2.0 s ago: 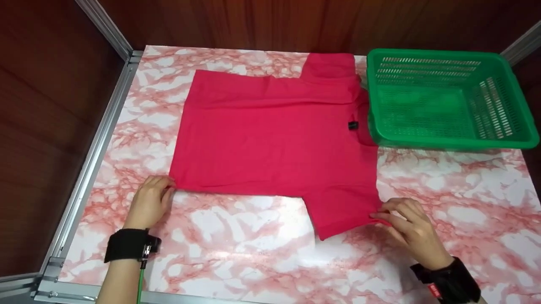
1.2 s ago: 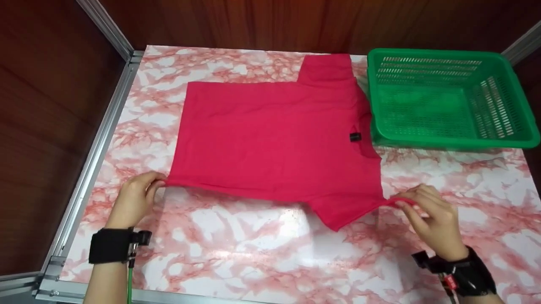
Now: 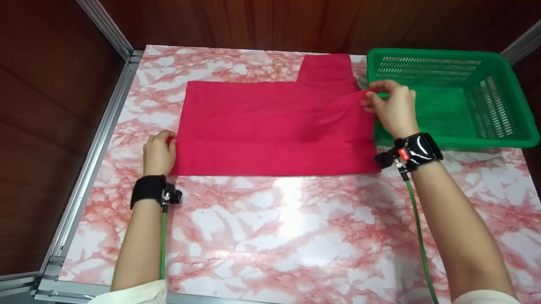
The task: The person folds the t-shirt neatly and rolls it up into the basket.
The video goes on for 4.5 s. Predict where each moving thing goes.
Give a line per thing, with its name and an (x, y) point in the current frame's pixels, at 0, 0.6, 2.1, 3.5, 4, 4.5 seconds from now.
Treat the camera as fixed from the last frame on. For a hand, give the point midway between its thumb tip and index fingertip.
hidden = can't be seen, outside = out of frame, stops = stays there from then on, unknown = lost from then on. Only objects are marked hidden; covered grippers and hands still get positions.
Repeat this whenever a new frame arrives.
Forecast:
red t-shirt: (277, 129) (274, 129) (275, 146) (273, 155) stops
left hand: (181, 134) (251, 136) (255, 157) (235, 125) (222, 103) (217, 102)
right hand: (369, 88) (326, 133) (326, 160) (337, 129) (342, 102) (342, 92)

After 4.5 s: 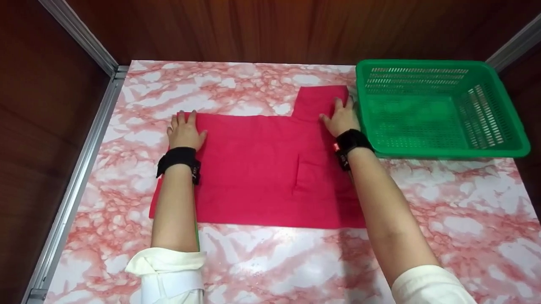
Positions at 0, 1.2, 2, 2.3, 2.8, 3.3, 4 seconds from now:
red t-shirt: (264, 170) (264, 169) (269, 168) (269, 170) (266, 175) (264, 184) (266, 184)
left hand: (206, 118) (198, 115) (187, 115) (182, 120) (178, 130) (175, 159) (252, 181)
right hand: (333, 104) (342, 99) (341, 81) (343, 88) (352, 108) (361, 189) (324, 207)

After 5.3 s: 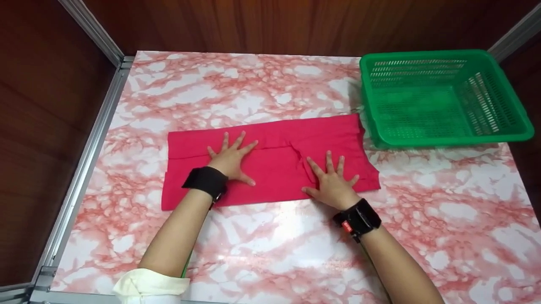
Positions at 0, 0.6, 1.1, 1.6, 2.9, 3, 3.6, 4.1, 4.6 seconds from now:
red t-shirt: (270, 162) (271, 156) (269, 152) (268, 149) (267, 141) stops
right hand: (310, 171) (308, 160) (306, 152) (308, 144) (307, 133) (301, 134) (281, 146) unknown

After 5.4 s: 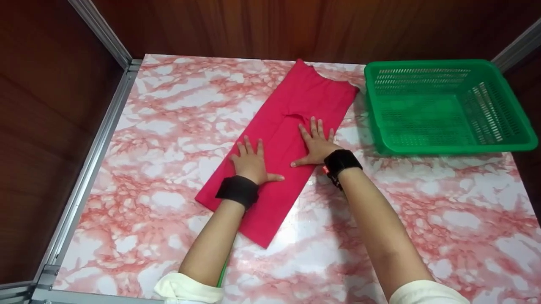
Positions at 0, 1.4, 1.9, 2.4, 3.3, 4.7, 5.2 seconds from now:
red t-shirt: (283, 146) (287, 147) (287, 148) (288, 147) (292, 145) (301, 142) (300, 144)
left hand: (275, 156) (272, 156) (275, 152) (276, 153) (285, 150) (298, 145) (289, 183)
right hand: (300, 141) (303, 143) (291, 159) (292, 159) (302, 156) (313, 149) (318, 182)

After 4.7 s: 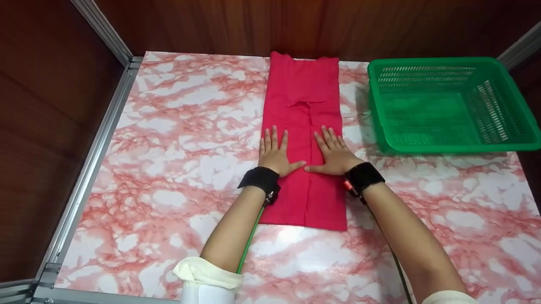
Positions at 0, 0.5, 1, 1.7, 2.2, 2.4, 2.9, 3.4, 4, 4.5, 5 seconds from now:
red t-shirt: (303, 141) (302, 142) (302, 142) (302, 142) (301, 140) (302, 140) (303, 131) (303, 122) stops
left hand: (300, 143) (291, 182) (284, 210) (283, 204) (282, 203) (282, 203) (278, 190) (283, 148) (282, 136) (282, 130) (296, 164)
right hand: (315, 148) (320, 182) (322, 215) (326, 209) (325, 206) (327, 206) (333, 193) (336, 150) (332, 137) (328, 135) (317, 162)

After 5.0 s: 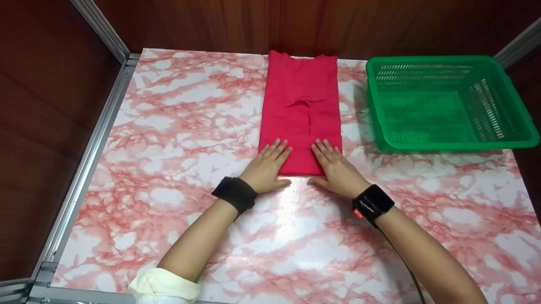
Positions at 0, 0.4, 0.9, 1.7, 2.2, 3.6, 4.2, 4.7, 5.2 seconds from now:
red t-shirt: (301, 117) (301, 117) (301, 115) (301, 123) (302, 137) (302, 154) (303, 148) stops
left hand: (295, 162) (289, 162) (280, 153) (279, 163) (279, 180) (276, 200) (279, 153) (279, 142) (289, 157)
right hand: (315, 160) (317, 162) (324, 154) (328, 164) (330, 182) (340, 203) (338, 159) (333, 146) (321, 158)

